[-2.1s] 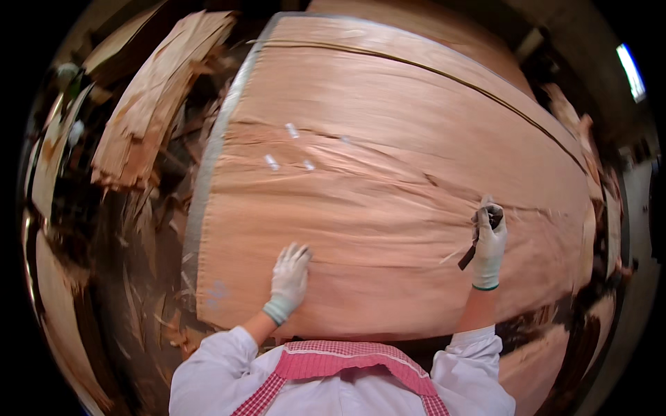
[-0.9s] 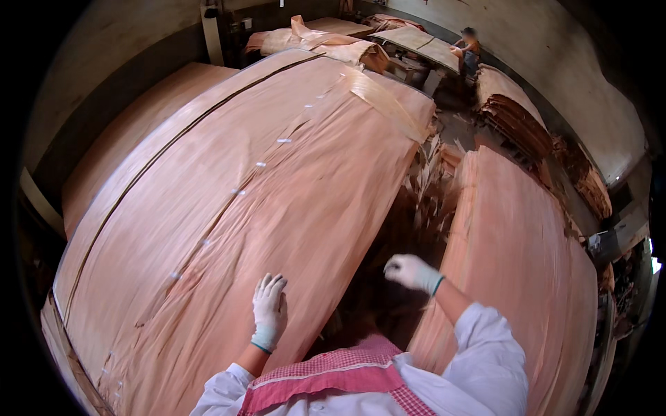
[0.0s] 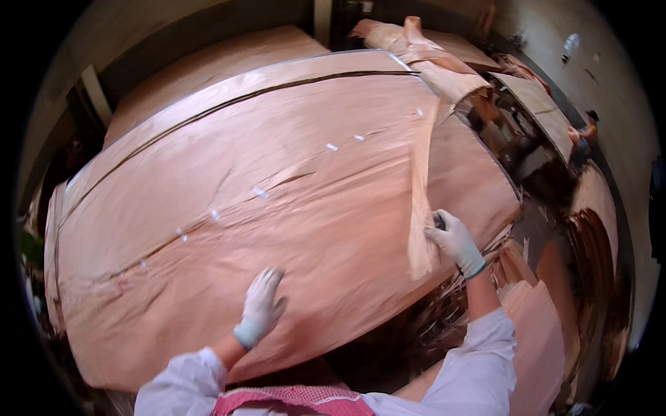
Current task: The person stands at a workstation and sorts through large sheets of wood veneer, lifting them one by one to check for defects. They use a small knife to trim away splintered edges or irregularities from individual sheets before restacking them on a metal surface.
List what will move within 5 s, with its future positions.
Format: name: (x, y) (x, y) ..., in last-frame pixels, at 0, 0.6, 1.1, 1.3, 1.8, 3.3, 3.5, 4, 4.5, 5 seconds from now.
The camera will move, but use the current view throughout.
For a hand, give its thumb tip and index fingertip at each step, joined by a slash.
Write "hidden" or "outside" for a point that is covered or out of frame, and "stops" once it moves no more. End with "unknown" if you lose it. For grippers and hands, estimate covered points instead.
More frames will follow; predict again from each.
small dark knife: (438, 220) (192, 260) (147, 233) (137, 255) (120, 254) (97, 278) (96, 276) (95, 283) (122, 287) (94, 274)
long tan veneer strip: (421, 182) (149, 211) (77, 257) (80, 282) (79, 286) (71, 288) stops
left hand: (285, 300)/(281, 273) (148, 220)/(154, 214) (53, 252)/(54, 247) (59, 272)/(61, 270) (76, 278)/(66, 280) (91, 282)/(89, 275) (90, 279)/(89, 273) (89, 285)/(87, 279) (93, 280)/(88, 275) (98, 283)/(87, 273)
right hand: (428, 229)/(428, 222) (153, 220)/(167, 197) (145, 251)/(151, 239) (138, 269)/(142, 261) (121, 261)/(123, 259) (96, 282)/(103, 278) (95, 280)/(102, 277) (95, 286)/(101, 283) (122, 288)/(125, 285) (94, 274)/(98, 271)

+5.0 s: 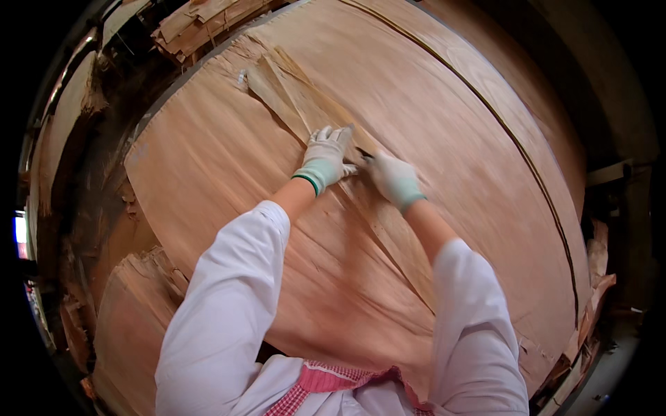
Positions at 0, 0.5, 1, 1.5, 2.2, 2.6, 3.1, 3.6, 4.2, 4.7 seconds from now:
small dark knife: (366, 156) (441, 314) (466, 248) (412, 388) outside outside (400, 407) (329, 228) (371, 216) (383, 235)
long tan veneer strip: (369, 187) (369, 187) (392, 206) (377, 269) (150, 292) hidden hidden hidden hidden hidden
white tape strip: hidden hidden hidden hidden hidden outside (397, 388) (323, 190) (356, 200) (367, 227)
left hand: (353, 167)/(349, 128) (351, 160)/(345, 125) (351, 172)/(353, 168) (345, 169)/(342, 165) (229, 300)/(225, 289) (262, 364)/(261, 361) (403, 375)/(406, 368) (332, 157)/(334, 149) (347, 164)/(353, 138) (359, 228)/(373, 210)
right hand: (372, 162)/(378, 164) (438, 321)/(442, 323) (460, 256)/(465, 252) (413, 384)/(425, 381) outside outside (392, 401)/(389, 395) (315, 224)/(312, 229) (361, 216)/(367, 222) (370, 229)/(370, 242)

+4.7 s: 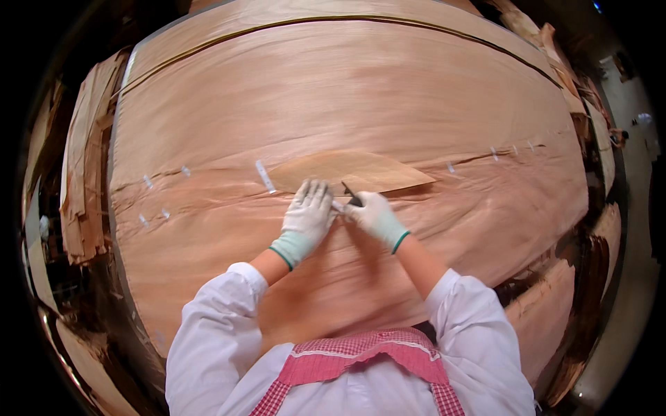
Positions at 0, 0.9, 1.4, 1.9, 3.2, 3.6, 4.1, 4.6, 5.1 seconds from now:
large wood veneer sheet: (343, 140) (343, 140) (343, 140) (343, 140) (343, 140) (437, 222) (440, 236) (500, 254) (475, 346)
small dark knife: (354, 199) (450, 192) (445, 190) (437, 169) (472, 309) (491, 306) (487, 308) (432, 258) (396, 173)
white tape strip: (337, 206) (434, 183) (430, 186) (428, 179) (428, 179) (428, 179) (428, 179) hidden hidden
jagged reddish veneer scrap: hidden hidden hidden hidden hidden hidden hidden (410, 316) (378, 245)
left hand: (334, 213)/(328, 190) (411, 193)/(420, 184) (418, 189)/(429, 173) (391, 169)/(396, 147) (341, 341)/(342, 314) (306, 360)/(310, 338) (250, 359)/(256, 344) (154, 415)/(147, 409) unknown
right hand: (340, 207)/(352, 212) (440, 189)/(438, 193) (433, 190)/(431, 194) (428, 174)/(429, 177) (479, 295)/(473, 296) (497, 289)/(495, 292) (500, 300)/(488, 294) (429, 236)/(419, 239) (403, 139)/(398, 150)

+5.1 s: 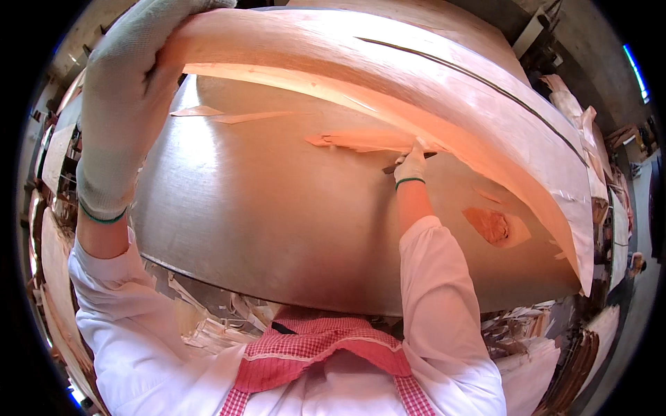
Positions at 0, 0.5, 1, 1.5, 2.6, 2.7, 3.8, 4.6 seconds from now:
large wood veneer sheet: (395, 78) (398, 136) (437, 163) (402, 105) stops
small dark knife: (406, 163) (448, 245) (472, 307) (484, 348) (520, 373) (525, 370) hidden hidden
jagged reddish veneer scrap: (369, 141) (431, 263) (455, 326) (505, 359) hidden hidden hidden hidden
left hand: (180, 34)/(217, 0) (168, 81)/(188, 41) (171, 253)/(211, 216) (465, 338)/(492, 302) (594, 286)/(595, 283) (593, 283)/(594, 279) (598, 260)/(596, 256) (598, 194)/(595, 190)
right hand: (418, 137)/(412, 146) (427, 191)/(424, 194) (463, 314)/(459, 318) (485, 340)/(480, 346) (523, 369)/(519, 370) (527, 366)/(523, 367) (580, 298)/(578, 303) (587, 234)/(586, 236)

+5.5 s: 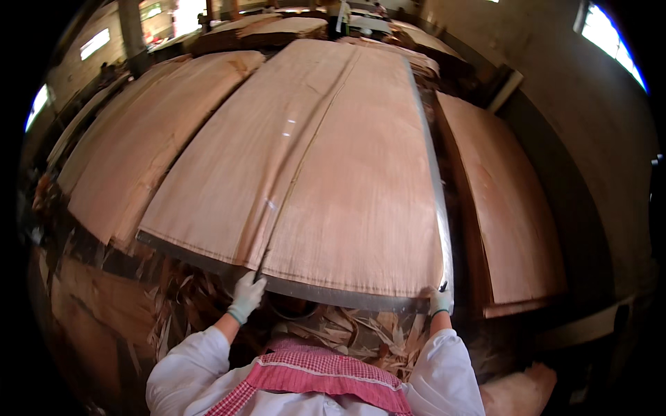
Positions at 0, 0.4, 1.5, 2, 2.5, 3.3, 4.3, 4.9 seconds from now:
large wood veneer sheet: (312, 151) (307, 162) (291, 161) (255, 158) (264, 140) (303, 151) (486, 186) (536, 200)
small dark knife: (443, 287) (483, 267) hidden (332, 250) (292, 219) (309, 245) (546, 265) (579, 259)
long thin bamboo stick: (302, 161) (257, 147) (277, 151) (277, 151) (277, 151) (237, 283) (528, 306) (567, 299)
left hand: (263, 279)/(260, 282) (226, 286)/(228, 292) (200, 259)/(198, 251) (141, 202)/(142, 202) (241, 256)/(236, 242) (226, 281)/(227, 286) (388, 278)/(389, 276) (479, 271)/(479, 269)
right hand: (431, 288)/(441, 292) (475, 260)/(473, 265) (469, 301)/(465, 305) (331, 233)/(331, 236) (280, 201)/(281, 205) (295, 252)/(308, 255) (544, 254)/(542, 261) (575, 258)/(575, 264)

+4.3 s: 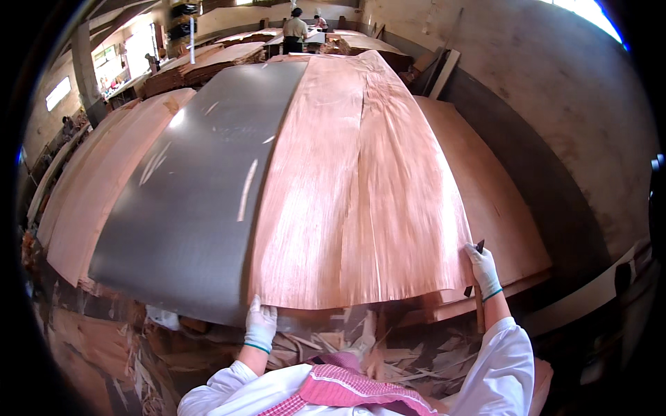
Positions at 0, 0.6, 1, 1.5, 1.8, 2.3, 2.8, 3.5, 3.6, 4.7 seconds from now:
large wood veneer sheet: (354, 177) (438, 182) (468, 198) (483, 202) (484, 201) (478, 218) (468, 243) (478, 264) (481, 266) (488, 229)
small dark knife: (476, 260) (544, 239) (563, 234) (565, 239) (563, 235) (558, 237) (548, 253) (534, 264) (535, 264) (565, 277)
long thin bamboo stick: (480, 310) (541, 287) (562, 269) hidden hidden hidden hidden (542, 290) (543, 291) (547, 240)
left hand: (259, 295)/(265, 294) (385, 280)/(391, 276) (404, 274)/(396, 273) (444, 277)/(438, 273) (457, 272)/(453, 270) (469, 279)/(468, 280) (453, 303)/(452, 307) (448, 307)/(447, 309) (446, 308)/(446, 310) (491, 300)/(484, 296)
right hand: (471, 246)/(469, 256) (539, 238)/(540, 246) (558, 234)/(561, 239) (561, 238)/(563, 239) (561, 235)/(562, 234) (555, 237)/(557, 235) (543, 253)/(546, 251) (533, 265)/(536, 264) (533, 266)/(536, 265) (563, 275)/(566, 277)

